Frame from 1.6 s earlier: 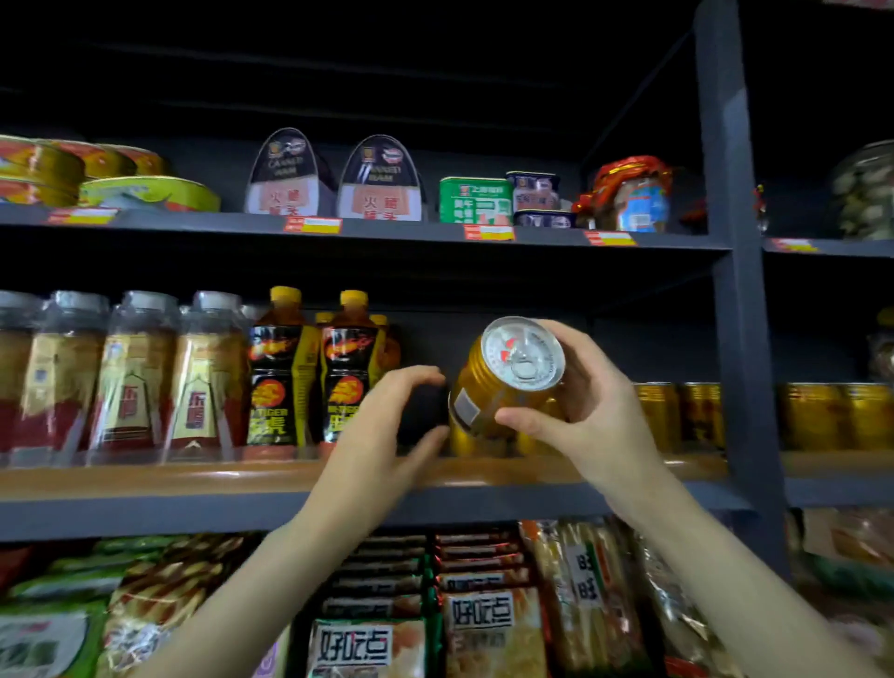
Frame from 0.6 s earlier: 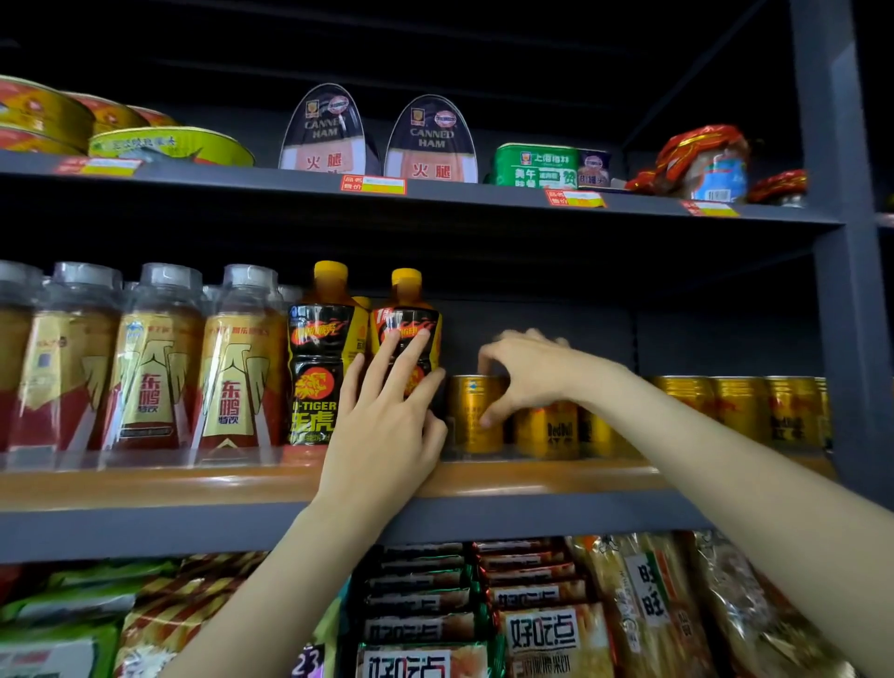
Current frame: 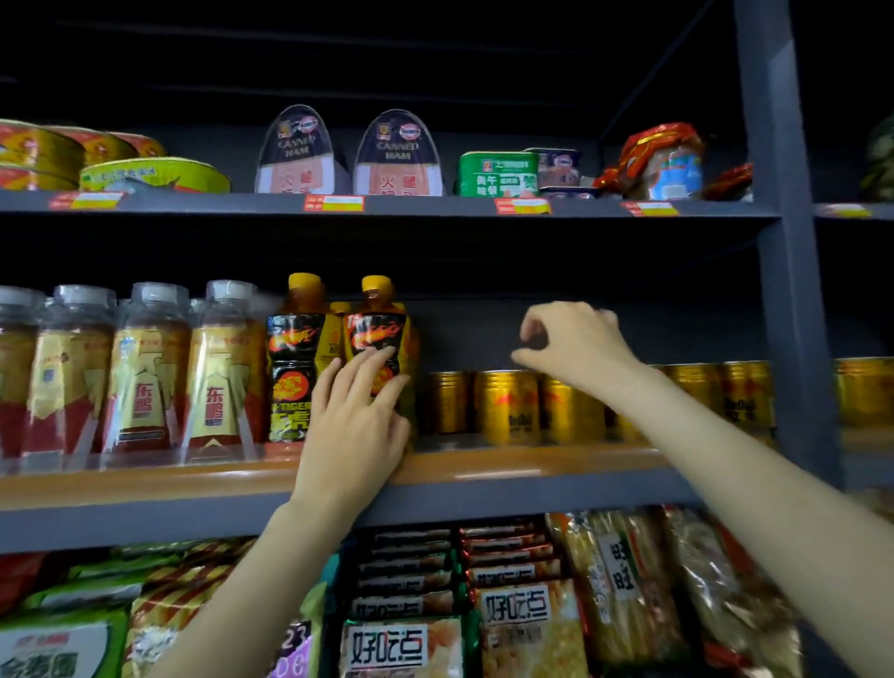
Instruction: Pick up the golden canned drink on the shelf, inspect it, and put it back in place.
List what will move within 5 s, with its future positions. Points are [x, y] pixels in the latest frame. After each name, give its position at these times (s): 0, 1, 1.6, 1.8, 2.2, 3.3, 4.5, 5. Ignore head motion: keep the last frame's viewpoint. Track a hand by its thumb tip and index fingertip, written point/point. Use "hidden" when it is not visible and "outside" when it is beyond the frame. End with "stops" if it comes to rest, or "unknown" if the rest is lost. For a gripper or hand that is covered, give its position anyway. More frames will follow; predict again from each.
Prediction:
golden Red Bull can: hidden outside outside outside [648, 294] [570, 326] [447, 406] [446, 405]
golden Red Bull can: outside outside outside [846, 261] [461, 355] [452, 405] hidden hidden
left hand: [394, 409]/[399, 384] outside outside [861, 278]/[803, 206] [488, 371]/[462, 304] [456, 392]/[458, 355] [399, 371]/[403, 337] [404, 365]/[404, 337]
right hand: [508, 340]/[519, 328] outside outside outside [606, 317]/[667, 250] [540, 346]/[574, 288] [442, 414]/[450, 373] [499, 366]/[503, 339]

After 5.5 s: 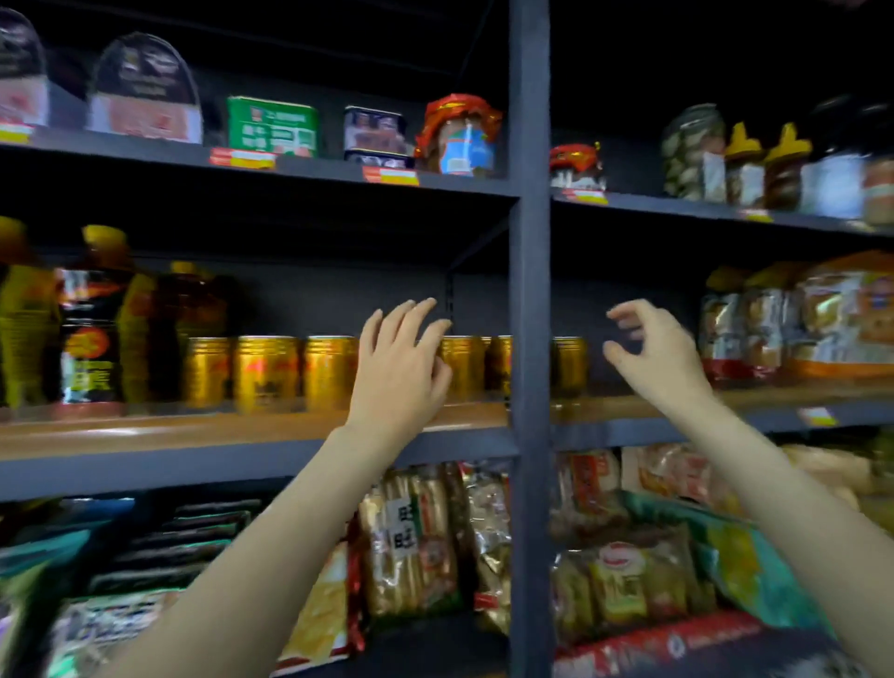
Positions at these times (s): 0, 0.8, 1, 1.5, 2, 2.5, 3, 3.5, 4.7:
golden Red Bull can: [568, 368] [621, 285] [536, 258] [60, 294] outside outside outside stops
golden Red Bull can: [267, 373] [267, 373] [267, 373] [267, 373] [267, 373] [267, 373] [267, 373] [262, 373] [185, 332]
left hand: [435, 357]/[436, 332] [421, 365]/[417, 332] [358, 363]/[355, 333] [67, 356]/[43, 295] [62, 355]/[62, 304] [73, 363]/[68, 306] [71, 364]/[103, 312] [187, 348]/[198, 325] [198, 377]/[126, 284]
right hand: [603, 342]/[608, 315] [584, 297]/[627, 272] [497, 267]/[555, 223] [183, 293]/[240, 258] [137, 351]/[190, 320] [162, 380]/[186, 342] [239, 330]/[247, 307] [242, 363]/[256, 340] [236, 295]/[241, 311]

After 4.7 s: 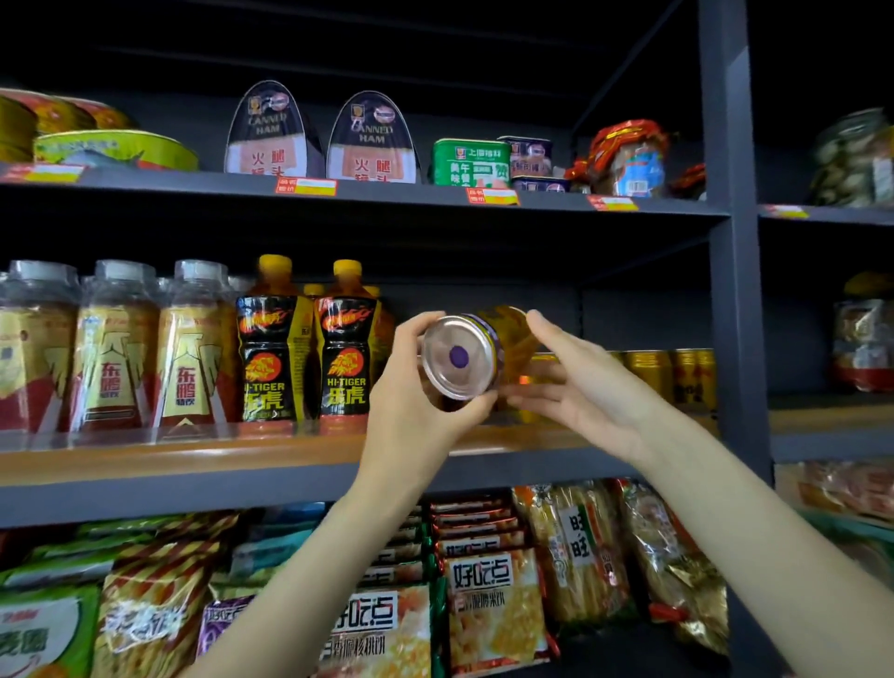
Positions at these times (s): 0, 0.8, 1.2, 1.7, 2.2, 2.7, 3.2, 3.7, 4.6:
golden Red Bull can: [479, 352] [493, 323] [493, 349] [482, 347] [511, 357] [501, 370] [488, 380] [511, 333] [644, 354]
left hand: [499, 393]/[448, 313] [486, 360]/[468, 334] [487, 400]/[448, 317] [459, 394]/[446, 343] [484, 406]/[454, 335] [459, 400]/[453, 382] [480, 422]/[463, 372] [444, 390]/[460, 342] [558, 396]/[576, 360]
right hand: [521, 319]/[502, 332] [508, 329]/[527, 289] [516, 338]/[518, 318] [499, 354]/[508, 302] [539, 359]/[545, 332] [510, 381]/[537, 319] [485, 374]/[500, 328] [488, 383]/[519, 282] [661, 326]/[662, 311]

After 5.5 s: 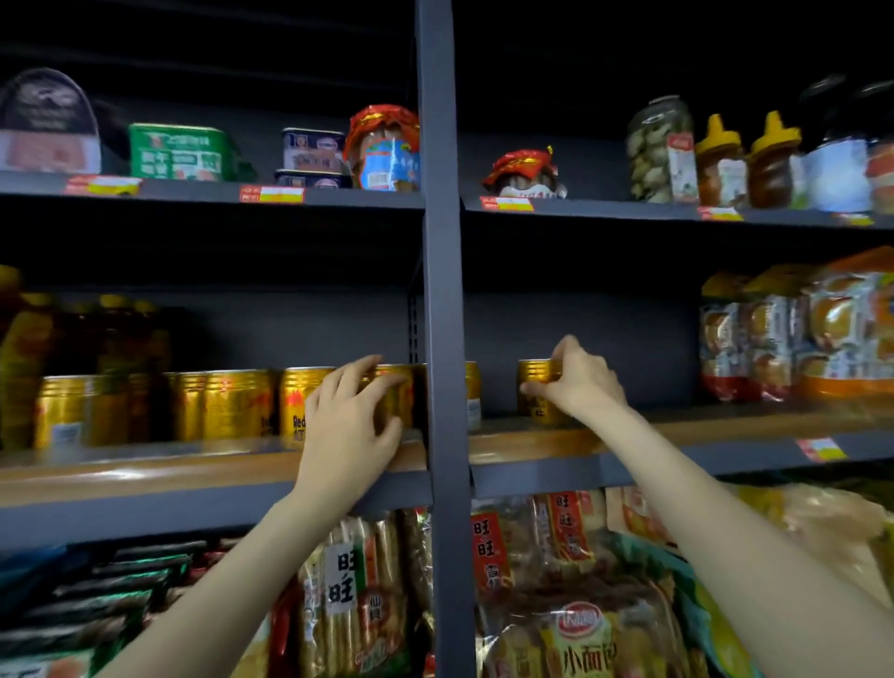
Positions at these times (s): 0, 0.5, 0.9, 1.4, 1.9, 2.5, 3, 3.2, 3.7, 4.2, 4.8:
golden Red Bull can: [157, 403] [157, 403] [157, 403] [158, 408] [118, 392] outside outside outside [50, 470] outside outside
left hand: [389, 416]/[398, 381] [250, 387]/[261, 340] [26, 421]/[75, 380] [40, 419]/[80, 381] [32, 419]/[78, 384] outside/[41, 382] outside/[47, 407] outside/[5, 386] outside/[78, 471] outside/[33, 424] outside
right hand: [522, 385]/[554, 360] [329, 303]/[345, 280] [175, 379]/[180, 347] [166, 368]/[157, 373] [105, 377]/[136, 342] outside/[43, 315] outside/[123, 316] outside/[135, 334] [26, 450]/[156, 411] outside/[53, 364] [8, 404]/[112, 382]

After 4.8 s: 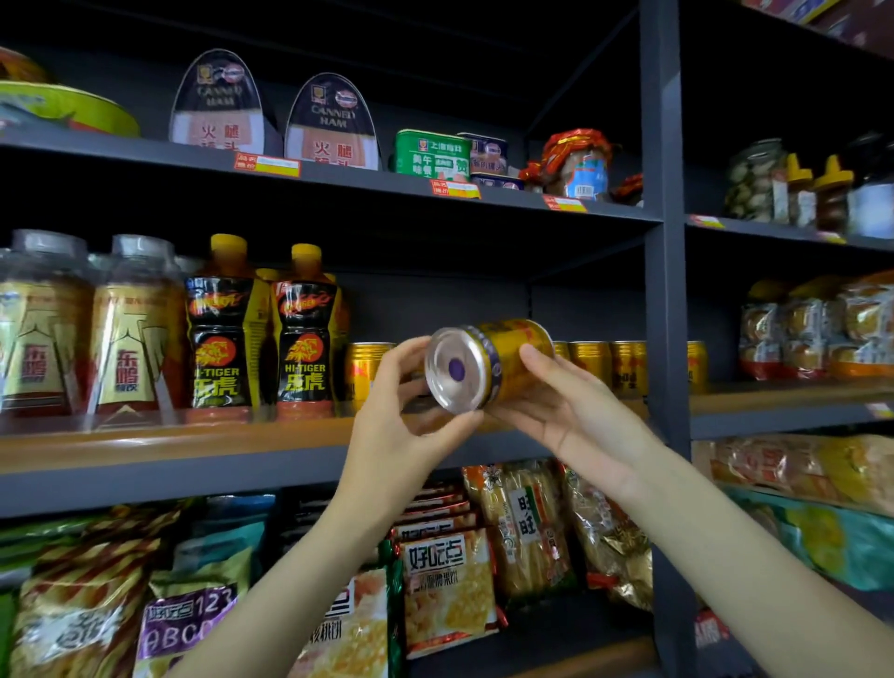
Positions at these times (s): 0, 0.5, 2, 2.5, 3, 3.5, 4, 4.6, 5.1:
golden Red Bull can: [489, 363] [490, 359] [755, 329] [726, 367] stops
golden Red Bull can: [422, 369] [422, 369] [422, 369] [422, 369] [422, 369] [422, 369] [422, 364] [486, 365] [454, 357]
left hand: [489, 416]/[445, 328] [490, 404]/[470, 331] [695, 378]/[681, 362] [699, 388]/[671, 362] [485, 364]/[464, 314] [383, 378]/[374, 349] [383, 375]/[373, 350] [451, 373]/[462, 358] [460, 382]/[430, 333]
right hand: [518, 356]/[500, 346] [535, 342]/[506, 339] [742, 323]/[770, 294] [717, 345]/[748, 315] [566, 313]/[564, 279] [420, 358]/[412, 309] [416, 367]/[393, 327] [507, 384]/[485, 306] [500, 367]/[489, 327]

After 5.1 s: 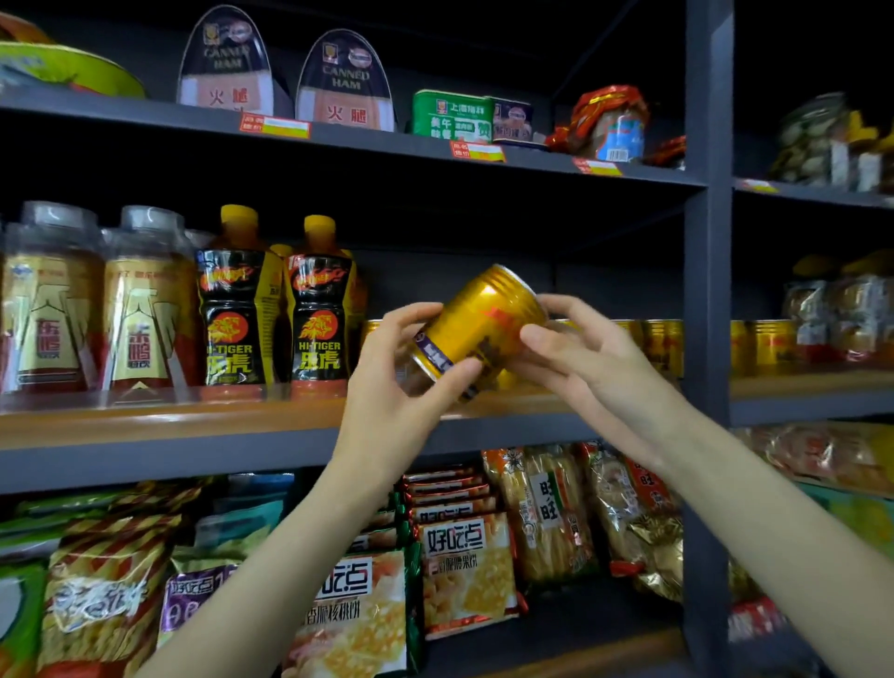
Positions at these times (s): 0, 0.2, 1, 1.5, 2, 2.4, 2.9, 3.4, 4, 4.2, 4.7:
golden Red Bull can: [475, 333] [497, 334] [483, 320] [518, 343] [524, 311] [675, 306] outside [824, 342] [829, 346] [829, 346] hidden
left hand: [481, 360]/[449, 307] [514, 388]/[474, 301] [520, 374]/[464, 265] [512, 354]/[502, 299] [527, 371]/[489, 307] [570, 366]/[578, 316] [787, 325]/[766, 288] [755, 352]/[723, 309] [626, 342]/[619, 289] [447, 339]/[432, 292] [413, 350]/[410, 326]
right hand: [525, 344]/[513, 301] [531, 329]/[524, 293] [536, 305]/[494, 325] [559, 308]/[513, 326] [564, 331]/[564, 267] [626, 356]/[676, 257] [871, 277]/outside [796, 325]/[826, 315] [732, 235]/[735, 211] [540, 285]/[545, 253] [443, 357]/[419, 307]

